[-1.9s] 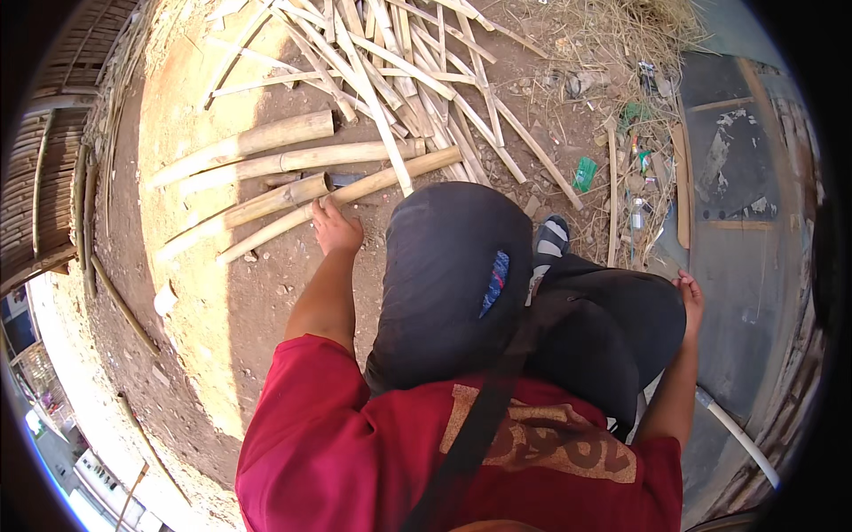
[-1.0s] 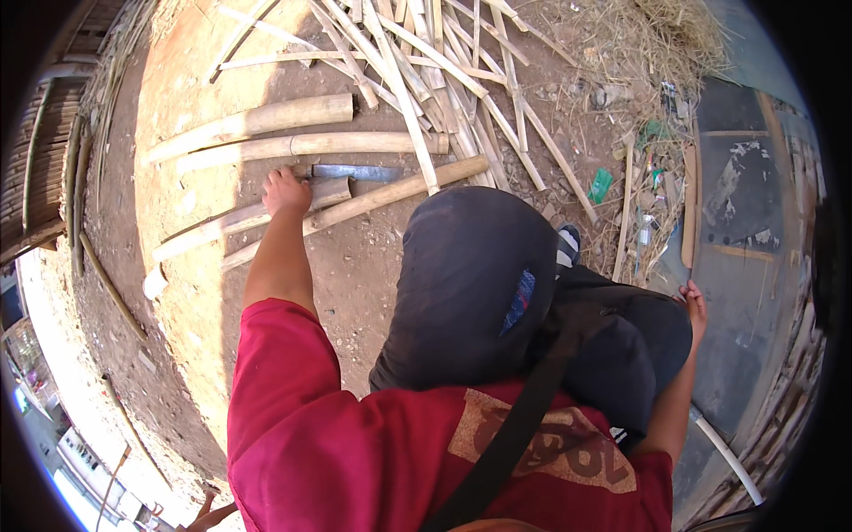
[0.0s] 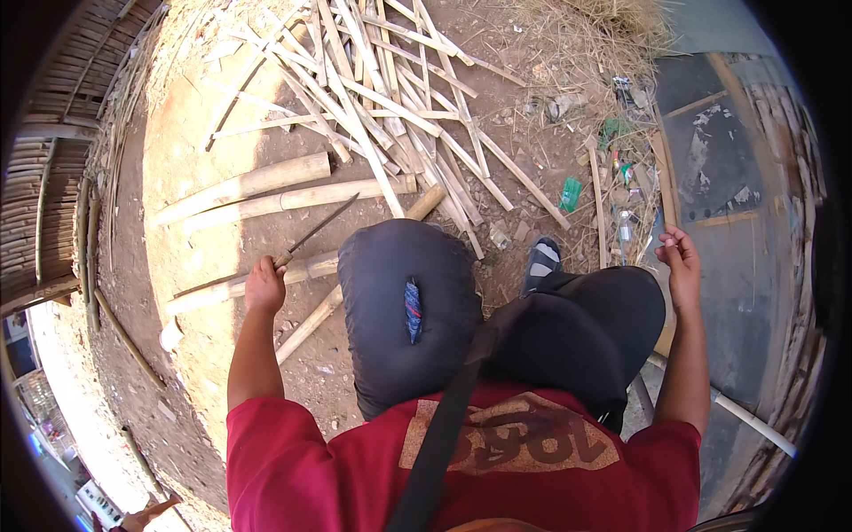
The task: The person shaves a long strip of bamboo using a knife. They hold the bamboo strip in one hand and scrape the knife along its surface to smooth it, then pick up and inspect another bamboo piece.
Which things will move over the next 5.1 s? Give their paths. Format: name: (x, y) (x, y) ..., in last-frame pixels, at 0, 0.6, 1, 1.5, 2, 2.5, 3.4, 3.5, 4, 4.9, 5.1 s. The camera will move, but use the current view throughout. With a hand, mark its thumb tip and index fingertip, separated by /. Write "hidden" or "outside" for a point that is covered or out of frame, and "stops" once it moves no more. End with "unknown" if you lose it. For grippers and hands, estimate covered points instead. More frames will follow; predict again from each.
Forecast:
machete with wooden handle: (309, 235) (448, 77) (611, 217) (572, 244) (649, 224) (728, 299) (646, 155) (648, 159) (640, 154) (650, 175) (651, 168)
long pale flat bamboo strip: (357, 125) (357, 125) (357, 125) (357, 125) (357, 125) (357, 125) (357, 125) (357, 125) (357, 125) (350, 112) (334, 122)
left hand: (282, 268)/(270, 261) (311, 164)/(321, 156) (423, 193)/(419, 175) (410, 235)/(412, 199) (523, 285)/(524, 235) (618, 402)/(618, 349) outside outside unknown
right hand: (669, 240)/(665, 227) (624, 270)/(630, 248) (588, 419)/(615, 396) (661, 458)/(678, 462) (590, 522)/(597, 520) (647, 431)/(670, 361) (620, 186)/(618, 193) (621, 190)/(619, 196) (621, 201)/(621, 203) (648, 225)/(649, 225) (647, 222)/(648, 220)

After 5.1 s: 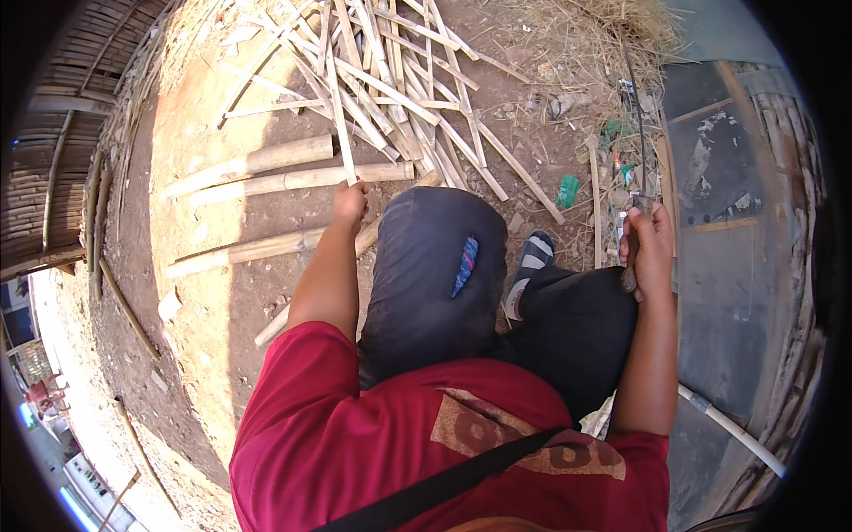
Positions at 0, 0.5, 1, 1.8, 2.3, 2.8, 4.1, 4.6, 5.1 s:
machete with wooden handle: (642, 160) (638, 140) (635, 134) (654, 98) (609, 58) (561, 83) (526, 124) (527, 125) (553, 96)
long pale flat bamboo strip: (337, 106) (274, 154) (264, 165) (243, 25) (564, 41) (598, 46) (594, 78) (598, 85) (594, 89)
left hand: (360, 182)/(359, 182) (295, 271)/(293, 271) (281, 292)/(282, 308) (251, 205)/(256, 226) (515, 129)/(480, 147) (518, 138)/(474, 154) (504, 162)/(469, 164) (504, 161)/(469, 165) (503, 157)/(460, 167)
right hand: (633, 208)/(635, 208) (627, 205)/(630, 201) (624, 204)/(629, 199) (647, 199)/(665, 180) (631, 157)/(645, 132) (623, 170)/(643, 146) (615, 173)/(631, 153) (614, 164)/(625, 149) (619, 165)/(628, 146)

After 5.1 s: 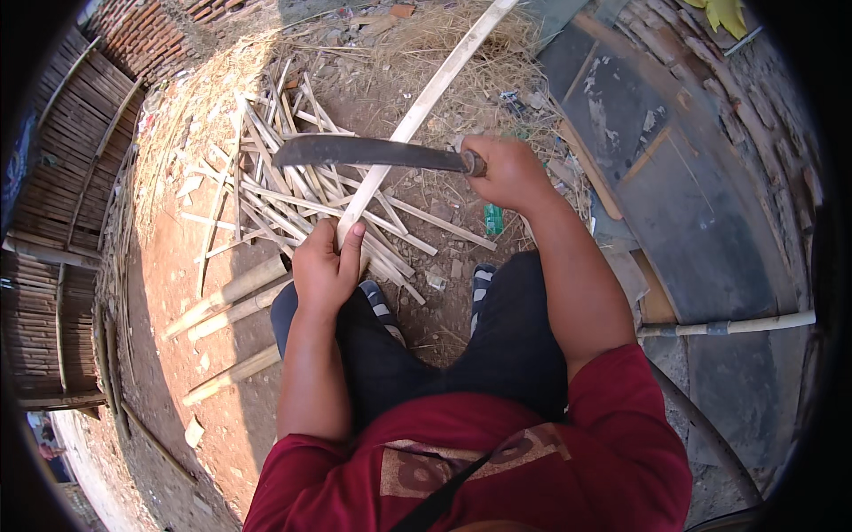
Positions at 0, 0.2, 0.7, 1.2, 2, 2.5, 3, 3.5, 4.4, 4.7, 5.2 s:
machete with wooden handle: (386, 153) (411, 120) (420, 102) (382, 144) (362, 148) (370, 158) (369, 167) (471, 91) (351, 178) (373, 162) (404, 115)
long pale flat bamboo strip: (406, 129) (398, 122) (409, 127) (376, 139) (346, 179) (352, 186) (379, 189) (401, 188) (398, 139) (393, 150) (402, 147)
left hand: (358, 220)/(338, 241) (354, 221)/(334, 242) (362, 224)/(339, 248) (307, 293)/(292, 315) (306, 368)/(300, 380) (304, 391)/(300, 398) (297, 396)/(291, 403) (290, 402)/(283, 406) (342, 305)/(329, 297) (342, 303)/(330, 303) (341, 304)/(328, 304)
right hand: (469, 172)/(469, 152) (477, 162)/(480, 143) (475, 160)/(480, 143) (452, 186)/(458, 163) (431, 190)/(443, 172) (442, 201)/(446, 176) (448, 200)/(453, 172) (461, 162)/(469, 163) (428, 214)/(434, 189) (448, 203)/(448, 179) (457, 185)/(458, 164)

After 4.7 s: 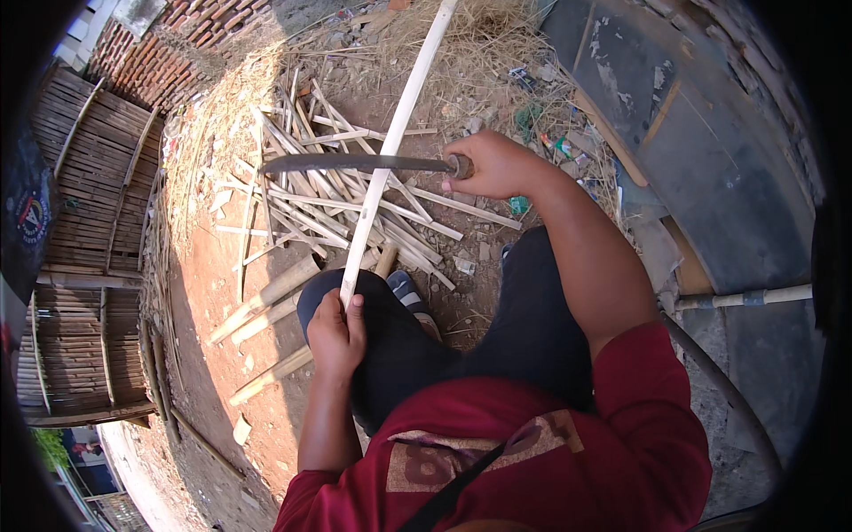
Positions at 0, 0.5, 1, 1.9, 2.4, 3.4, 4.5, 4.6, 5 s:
machete with wooden handle: (370, 161) (392, 111) (417, 81) (435, 62) (393, 118) (386, 121) (510, 79) (518, 81) (520, 84)
long pale flat bamboo strip: (390, 146) (397, 143) (405, 145) (403, 150) (353, 147) (395, 160) (261, 424) (272, 452) (273, 464)
left hand: (358, 297)/(348, 298) (356, 298)/(346, 299) (357, 299)/(348, 303) (357, 299)/(348, 301) (340, 291)/(346, 301) (361, 296)/(350, 303) (296, 444)/(302, 453) (305, 463)/(310, 473) (343, 443)/(334, 455)
right hand: (448, 190)/(447, 166) (454, 171)/(456, 150) (463, 149)/(470, 130) (464, 147)/(474, 130) (455, 172)/(458, 149) (452, 180)/(448, 157) (497, 113)/(512, 116) (504, 112)/(520, 119) (504, 112)/(518, 120)

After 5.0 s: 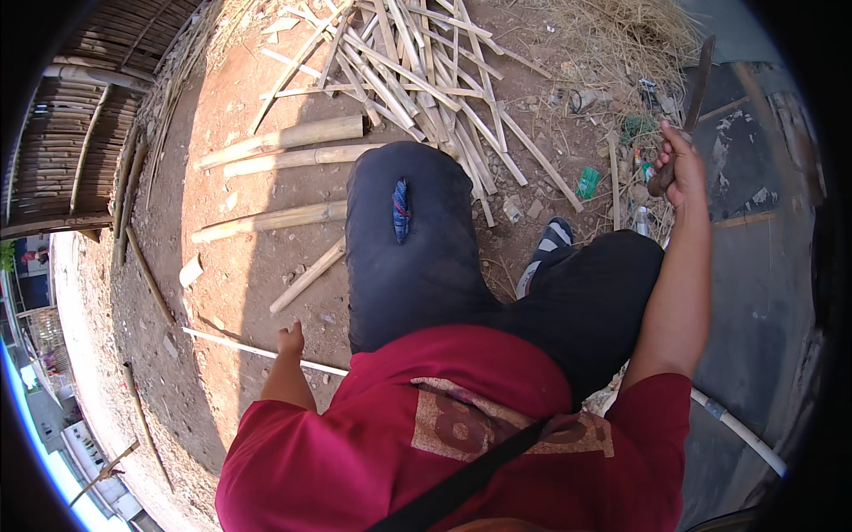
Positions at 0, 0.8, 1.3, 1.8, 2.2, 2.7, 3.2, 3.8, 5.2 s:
machete with wooden handle: (692, 117) (683, 110) (689, 113) (680, 110) (674, 98) (672, 90) (519, 86) (520, 88) (643, 33)
grooved split bamboo strip: hidden (385, 90) (385, 90) (382, 75) (340, 47) (297, 57) (536, 41) (543, 74) (545, 125)
thick hollow bamboo tube: (269, 221) (275, 205) (257, 221) stops
left hand: (296, 321)/(280, 330) (309, 199)/(301, 199) (407, 125)/(404, 132) (412, 101)/(417, 108) (353, 78)/(359, 77) (290, 211)/(301, 202) (431, 180)/(440, 185) (438, 189)/(444, 196) (450, 266)/(451, 267)
right hand: (664, 122)/(669, 138) (657, 122)/(666, 140) (662, 129)/(666, 142) (656, 129)/(662, 143) (648, 122)/(654, 136) (644, 118)/(651, 132) (592, 154)/(604, 136) (591, 157)/(594, 131) (604, 120)/(601, 117)

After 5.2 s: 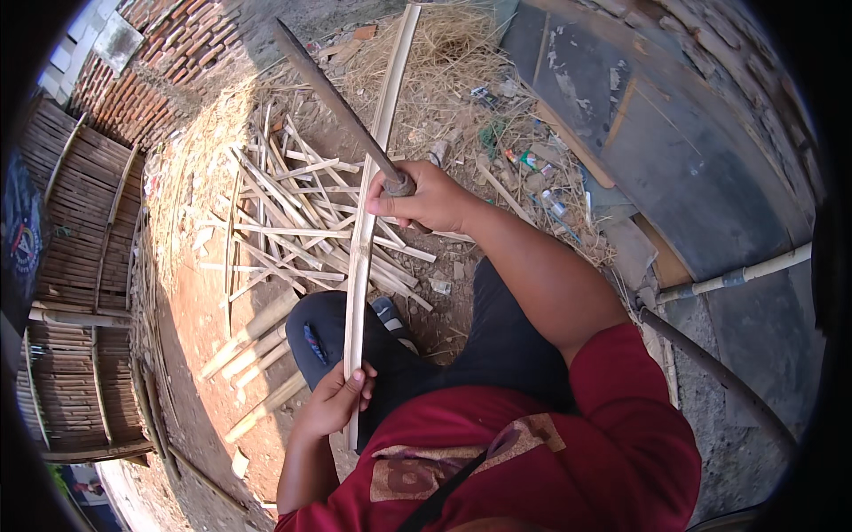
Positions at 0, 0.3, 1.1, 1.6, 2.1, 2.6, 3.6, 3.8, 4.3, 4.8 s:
machete with wooden handle: (349, 117) (323, 236) (353, 146) (348, 164) (349, 174) (345, 187) (329, 251) (324, 261) (334, 178) (345, 155)
grooved split bamboo strip: (362, 233) (335, 219) (339, 206) (345, 209) (333, 213) (338, 216) (331, 215) (331, 217) (345, 212) (337, 216)
left hand: (359, 371)/(370, 369) (330, 349)/(342, 354) (338, 345)/(342, 355) (339, 344)/(345, 355) (335, 343)/(342, 352) (338, 343)/(343, 350) (332, 341)/(341, 351) (332, 345)/(340, 352) (342, 344)/(346, 352) (340, 345)/(344, 351)
right hand: (371, 206)/(376, 201) (397, 246)/(397, 217) (408, 197)/(409, 178) (408, 200)/(410, 177) (415, 206)/(417, 184) (408, 215)/(417, 191) (405, 250)/(408, 226) (394, 250)/(401, 222) (414, 206)/(408, 186) (415, 190)/(410, 170)

